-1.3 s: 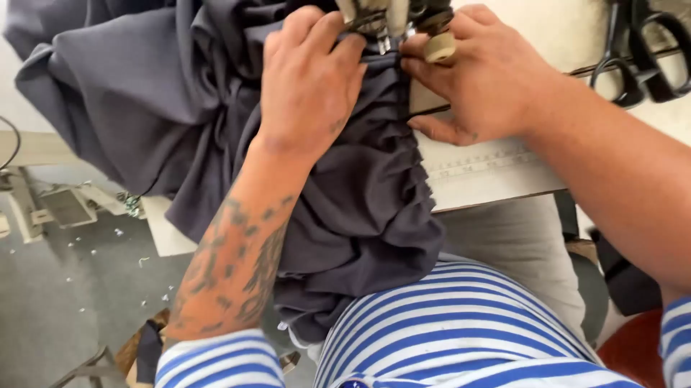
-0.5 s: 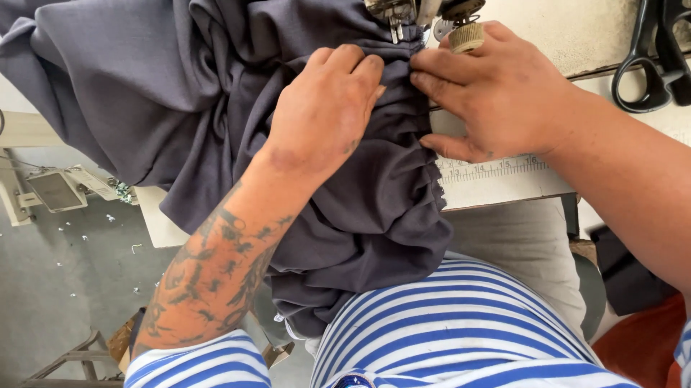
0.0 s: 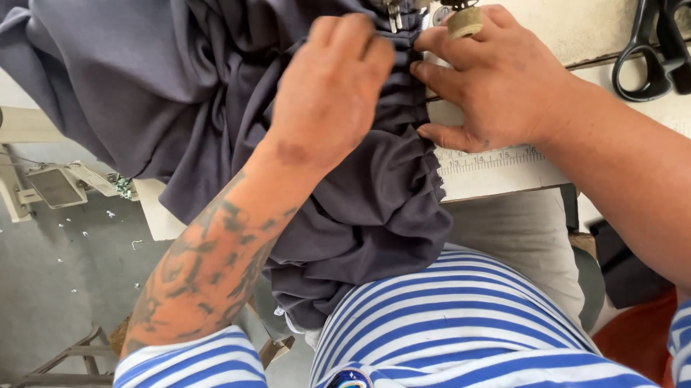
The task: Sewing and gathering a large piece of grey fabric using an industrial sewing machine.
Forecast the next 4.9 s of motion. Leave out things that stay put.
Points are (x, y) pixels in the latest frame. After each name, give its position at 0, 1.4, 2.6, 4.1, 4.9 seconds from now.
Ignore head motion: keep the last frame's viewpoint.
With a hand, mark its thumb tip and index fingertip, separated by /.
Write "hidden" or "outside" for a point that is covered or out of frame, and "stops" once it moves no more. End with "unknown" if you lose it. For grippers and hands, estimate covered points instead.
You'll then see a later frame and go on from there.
large dark grey fabric: (246, 119) (246, 104) (250, 118) (254, 108) (255, 120)
left hand: (375, 70)/(376, 65) (377, 85)/(390, 55) (371, 81)/(388, 59) (376, 54)/(388, 31) (384, 59)/(385, 41)
right hand: (423, 131)/(416, 66) (421, 127)/(416, 63) (424, 133)/(407, 59) (424, 105)/(412, 28) (419, 126)/(416, 56)

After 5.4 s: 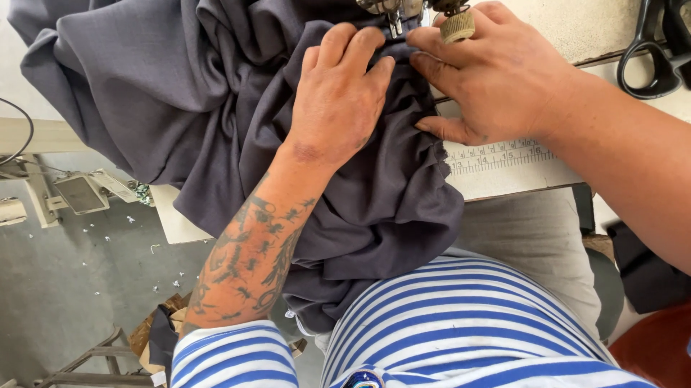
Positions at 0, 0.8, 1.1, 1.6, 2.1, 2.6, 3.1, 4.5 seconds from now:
large dark grey fabric: (261, 121) (260, 121) (259, 122) (258, 116) (263, 116) (273, 134) (258, 123) (277, 145)
left hand: (383, 60)/(381, 71) (381, 77)/(390, 60) (376, 72)/(387, 57) (377, 50)/(387, 34) (358, 165)/(346, 141) (305, 119)/(311, 101) (362, 129)/(355, 137) (378, 58)/(375, 74)
right hand: (421, 127)/(418, 57) (424, 124)/(415, 50) (423, 120)/(413, 42) (425, 103)/(415, 22) (428, 186)/(421, 145) (421, 161)/(429, 67) (403, 164)/(413, 57) (410, 88)/(410, 47)

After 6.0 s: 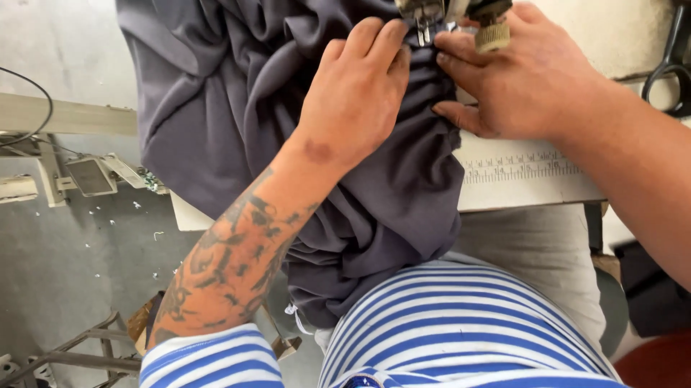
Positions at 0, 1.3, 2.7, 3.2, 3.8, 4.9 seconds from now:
large dark grey fabric: (286, 119) (296, 114) (299, 122) (298, 116) (327, 113) (322, 158)
left hand: (394, 71)/(394, 59) (401, 70)/(409, 73) (411, 64)/(421, 57) (408, 58)/(423, 47) outside (390, 83)/(373, 59)
right hand: (442, 107)/(444, 57) (442, 105)/(447, 63) (450, 109)/(449, 55) (450, 101)/(447, 40) (453, 93)/(444, 35) (435, 131)/(434, 84)

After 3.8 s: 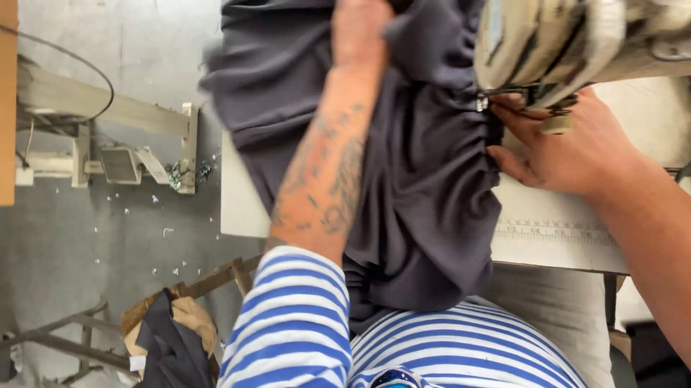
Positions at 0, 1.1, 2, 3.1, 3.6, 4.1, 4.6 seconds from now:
large dark grey fabric: (378, 145) (374, 183) (363, 150) (359, 147) stops
left hand: (379, 12)/(379, 19) (446, 131)/(433, 109) (470, 119)/(476, 109) (468, 136)/(472, 132) (466, 131)/(471, 130) (466, 130)/(473, 121) (455, 135)/(471, 103)
right hand: (498, 149)/(498, 101) (478, 178)/(483, 138) (489, 162)/(491, 131) (485, 169)/(488, 134) (486, 167)/(489, 131) (491, 160)/(495, 122) (502, 153)/(507, 117)

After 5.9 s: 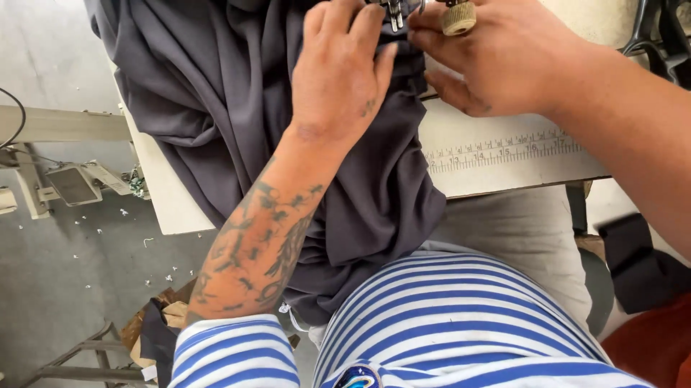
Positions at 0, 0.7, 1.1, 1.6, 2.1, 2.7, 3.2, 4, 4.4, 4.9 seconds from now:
large dark grey fabric: (272, 116) (263, 106) (264, 108) (261, 110) (265, 113) (290, 136) (278, 167) (294, 137) (296, 171) (288, 152)
left hand: (393, 43)/(380, 17) (387, 70)/(393, 40) (389, 74)/(390, 45) (389, 64)/(393, 40) (389, 58)/(390, 25) (333, 174)/(307, 154) (202, 133)/(205, 120) (222, 137)/(209, 118) (235, 201)/(156, 167) (254, 258)/(266, 249)
right hand: (431, 74)/(414, 33) (427, 112)/(414, 47) (431, 115)/(414, 44) (427, 110)/(418, 39) (432, 98)/(423, 25) (429, 199)/(465, 159) (441, 191)/(435, 140) (452, 251)/(442, 244) (421, 286)/(420, 280) (440, 181)/(402, 158)

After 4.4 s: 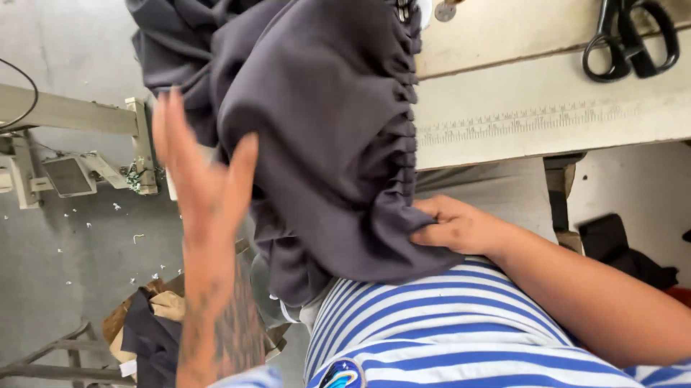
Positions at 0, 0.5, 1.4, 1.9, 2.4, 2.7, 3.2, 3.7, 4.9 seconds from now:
large dark grey fabric: (308, 129) (299, 118) (360, 110) (354, 99) (310, 98) (297, 82) (296, 94) (282, 82) (299, 99)
left hand: (252, 146)/(188, 104) (252, 234)/(264, 228) (318, 107)/(311, 68) (331, 133)/(337, 96) (365, 89)/(369, 74) (381, 128)/(342, 115) (346, 30)/(343, 41) (366, 22)/(369, 31) (366, 12)/(377, 14)
right hand: (415, 239)/(414, 237) (437, 104)/(406, 96) (463, 162)/(472, 183) (438, 189)/(445, 201) (421, 152)/(421, 119) (410, 151)/(415, 114) (423, 74)/(419, 43) (423, 59)/(417, 16) (421, 85)/(415, 20)

